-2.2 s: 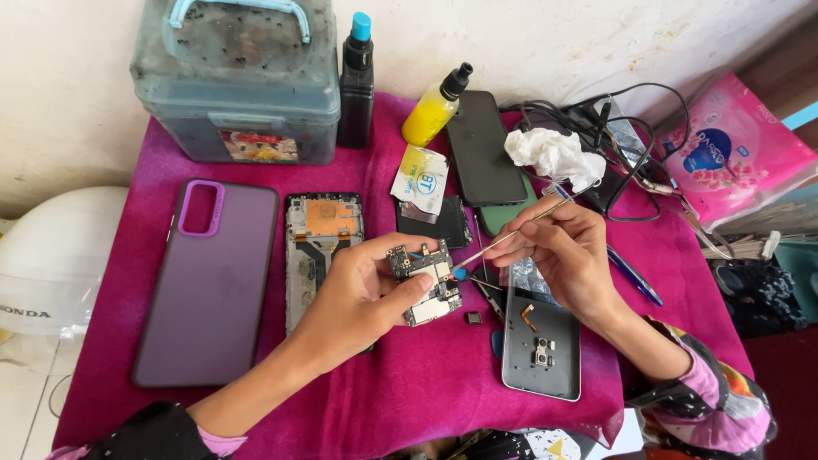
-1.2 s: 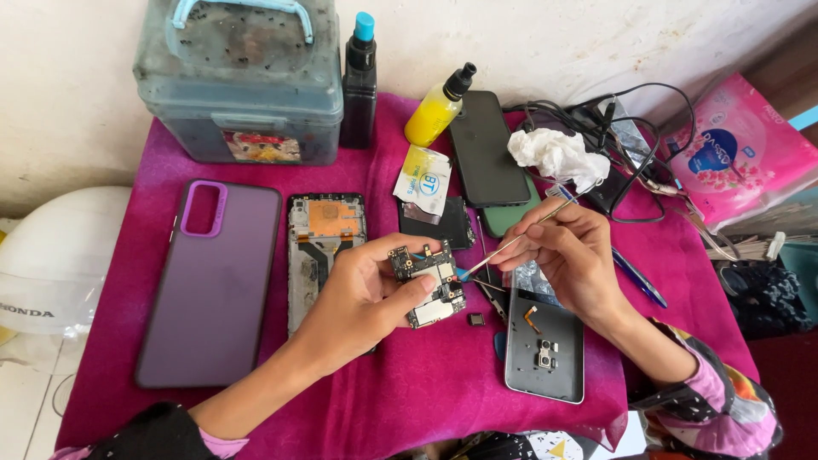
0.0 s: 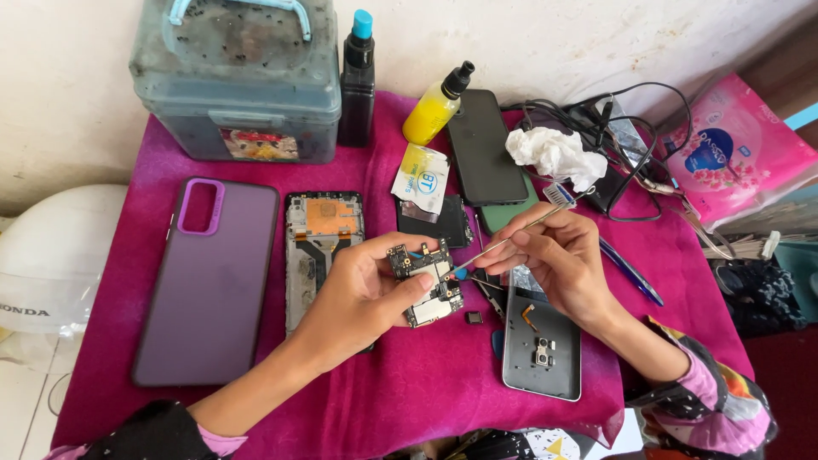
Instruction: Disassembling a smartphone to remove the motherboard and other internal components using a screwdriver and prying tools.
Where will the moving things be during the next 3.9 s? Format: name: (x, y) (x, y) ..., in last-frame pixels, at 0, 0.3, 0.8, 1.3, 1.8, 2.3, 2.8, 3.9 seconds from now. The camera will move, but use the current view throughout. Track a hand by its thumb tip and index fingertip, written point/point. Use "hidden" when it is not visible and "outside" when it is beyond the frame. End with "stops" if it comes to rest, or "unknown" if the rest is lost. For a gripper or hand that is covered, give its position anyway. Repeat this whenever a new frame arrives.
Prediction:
thin metal prying tool with loop end: (519, 233) (521, 234) (520, 234) (527, 231) (523, 233) (526, 233) (531, 240) (478, 308)
left hand: (433, 283)/(441, 248) (434, 285)/(441, 251) (433, 284)/(442, 253) (433, 284)/(440, 252) (433, 284)/(441, 249) (440, 297)/(440, 247) (435, 294)/(439, 241) (428, 291)/(423, 259)
right hand: (516, 236)/(501, 239) (519, 236)/(505, 242) (517, 239)/(504, 244) (527, 232)/(513, 237) (522, 235)/(509, 240) (524, 235)/(509, 240) (527, 244)/(513, 247) (460, 291)/(454, 277)

